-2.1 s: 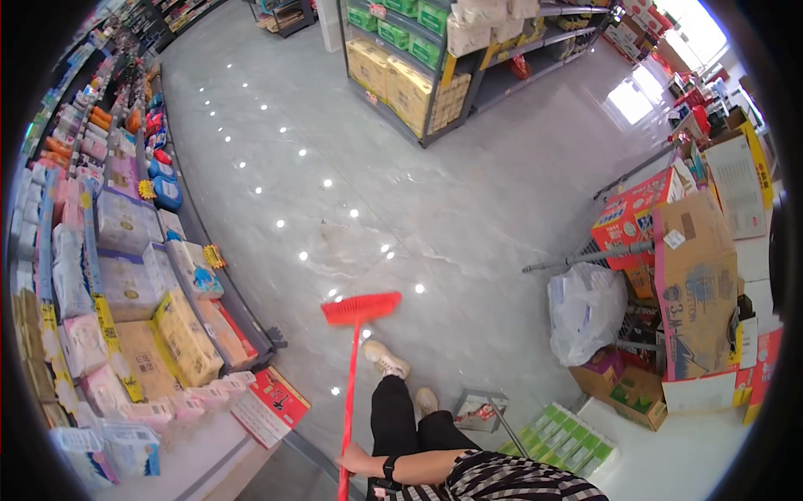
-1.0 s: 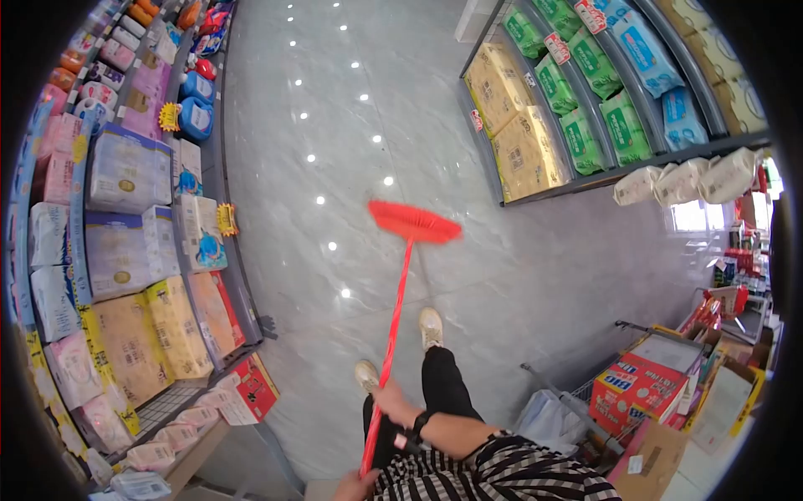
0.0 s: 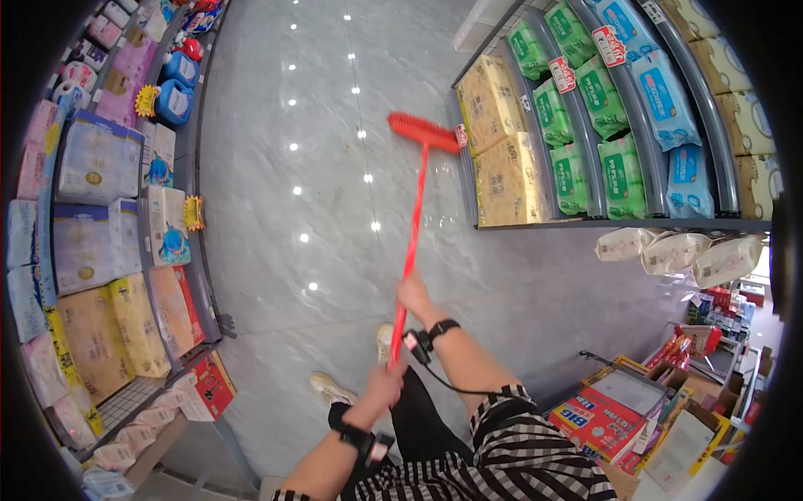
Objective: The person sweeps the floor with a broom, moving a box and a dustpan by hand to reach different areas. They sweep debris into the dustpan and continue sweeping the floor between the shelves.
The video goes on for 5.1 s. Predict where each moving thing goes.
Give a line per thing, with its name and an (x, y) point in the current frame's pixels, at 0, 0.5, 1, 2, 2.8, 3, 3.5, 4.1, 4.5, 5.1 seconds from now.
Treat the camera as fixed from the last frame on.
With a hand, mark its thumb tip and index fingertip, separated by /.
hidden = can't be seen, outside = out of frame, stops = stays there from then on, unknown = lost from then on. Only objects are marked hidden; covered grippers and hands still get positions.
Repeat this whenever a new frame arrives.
red broom: (415, 225) (320, 349) (280, 338) (229, 350) (223, 385) (221, 378) (206, 255) (277, 311) (249, 198) (274, 395)
left hand: (403, 358)/(400, 375) outside outside (279, 490)/(282, 493) outside outside (255, 396)/(261, 410) (286, 467)/(292, 472) (279, 384)/(283, 398) outside
right hand: (398, 281)/(400, 281) (316, 447)/(320, 439) (289, 418)/(293, 417) (254, 406)/(258, 408) (259, 454)/(270, 445) (255, 452)/(267, 445) (233, 306)/(243, 303) (286, 420)/(293, 426) (266, 273)/(269, 275) (293, 471)/(299, 477)

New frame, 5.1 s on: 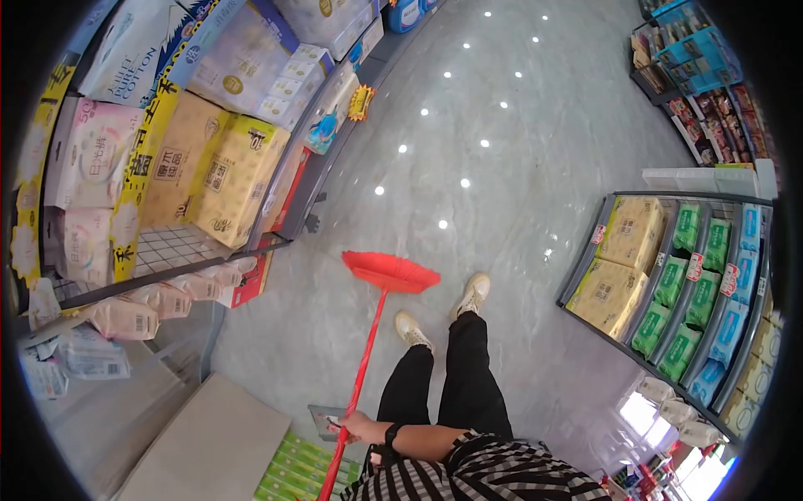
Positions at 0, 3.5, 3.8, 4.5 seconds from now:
red broom: (370, 346) hidden hidden (415, 309)

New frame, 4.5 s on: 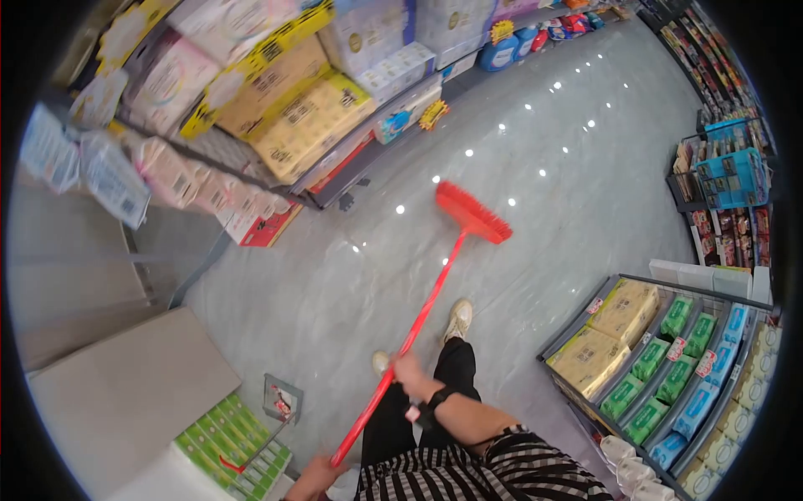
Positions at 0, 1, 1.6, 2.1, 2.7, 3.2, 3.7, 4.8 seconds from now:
red broom: (433, 296) (541, 258) (597, 221) (576, 250) (545, 260) (556, 274) (561, 250) (572, 254)
left hand: (350, 467)/(343, 469) (460, 390)/(440, 392) (523, 277)/(500, 277) (491, 177)/(484, 165) (470, 178)/(468, 173) (501, 218)/(498, 215) (498, 173)/(497, 170) (507, 190)/(505, 185)
right hand: (390, 357)/(390, 362) (489, 298)/(485, 306) (556, 236)/(552, 239) (549, 239)/(548, 239) (527, 243)/(524, 243) (550, 274)/(548, 273) (551, 239)/(547, 239) (565, 253)/(560, 252)

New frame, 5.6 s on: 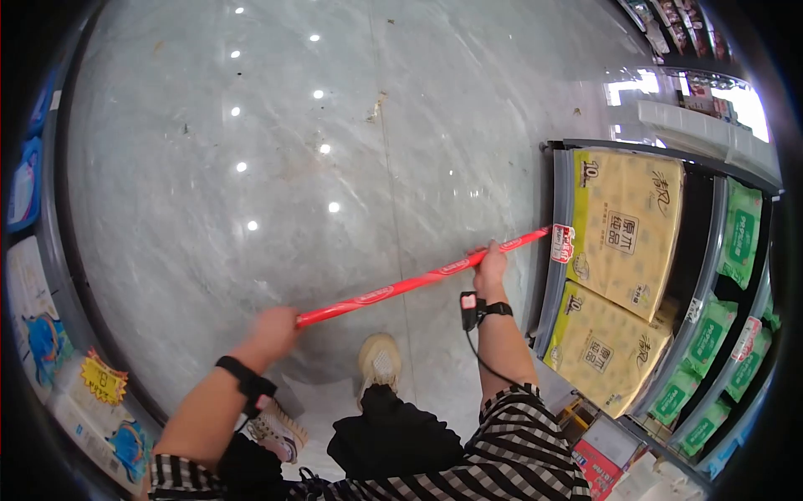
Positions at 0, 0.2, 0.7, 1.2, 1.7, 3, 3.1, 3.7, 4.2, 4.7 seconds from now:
red broom: (477, 258) (443, 262) (453, 264) (480, 287) (446, 298) (486, 245) (483, 258) (487, 258) (471, 250) (470, 250)
left hand: (297, 331)/(288, 325) (205, 341)/(196, 337) (221, 336)/(212, 334) (286, 334)/(279, 332) (180, 308)/(173, 308) (262, 337)/(254, 335) (255, 331)/(249, 330) (280, 346)/(270, 347) (238, 363)/(227, 355) (249, 353)/(237, 347)
right hand: (490, 241)/(483, 245) (421, 261)/(411, 268) (436, 263)/(428, 265) (480, 277)/(472, 284) (426, 291)/(411, 299) (486, 234)/(477, 240) (485, 246)/(477, 252) (491, 246)/(484, 253) (456, 246)/(445, 254) (468, 242)/(458, 249)

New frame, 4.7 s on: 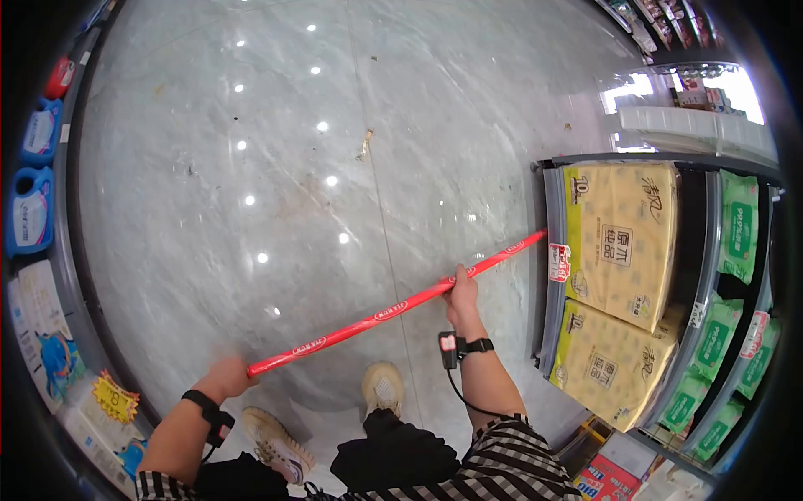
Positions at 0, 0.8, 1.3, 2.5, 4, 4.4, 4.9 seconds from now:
red broom: (462, 277) (409, 327) (476, 308) (467, 338) outside hidden hidden
left hand: (254, 379)/(244, 373) (158, 395)/(149, 392) (304, 357)/(300, 358) (276, 381)/(266, 376) unknown
right hand: (461, 269)/(452, 277) (402, 328)/(389, 328) (500, 289)/(493, 292) (472, 324)/(466, 333) outside unknown

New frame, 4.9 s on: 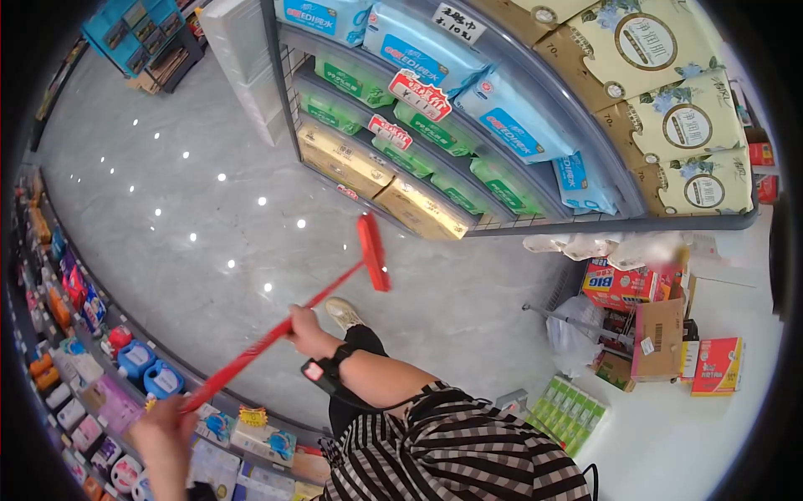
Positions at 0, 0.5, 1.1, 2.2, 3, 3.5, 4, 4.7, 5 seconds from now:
red broom: (309, 307) (269, 289) (457, 421) (551, 346) (571, 380) (552, 374) (522, 402) (310, 391) (322, 376)
left hand: (189, 423)/(174, 408) (186, 467)/(166, 455) outside (542, 413)/(532, 409) (577, 439)/(576, 430) (582, 431)/(587, 429) (534, 459)/(537, 458) outside (282, 464)/(285, 476)
right hand: (283, 307)/(282, 312) (236, 304)/(238, 312) (399, 407)/(403, 415) (510, 365)/(510, 365) (520, 387)/(522, 392) (499, 374)/(506, 376) (487, 399)/(492, 401) (301, 376)/(312, 380) (313, 357)/(319, 360)

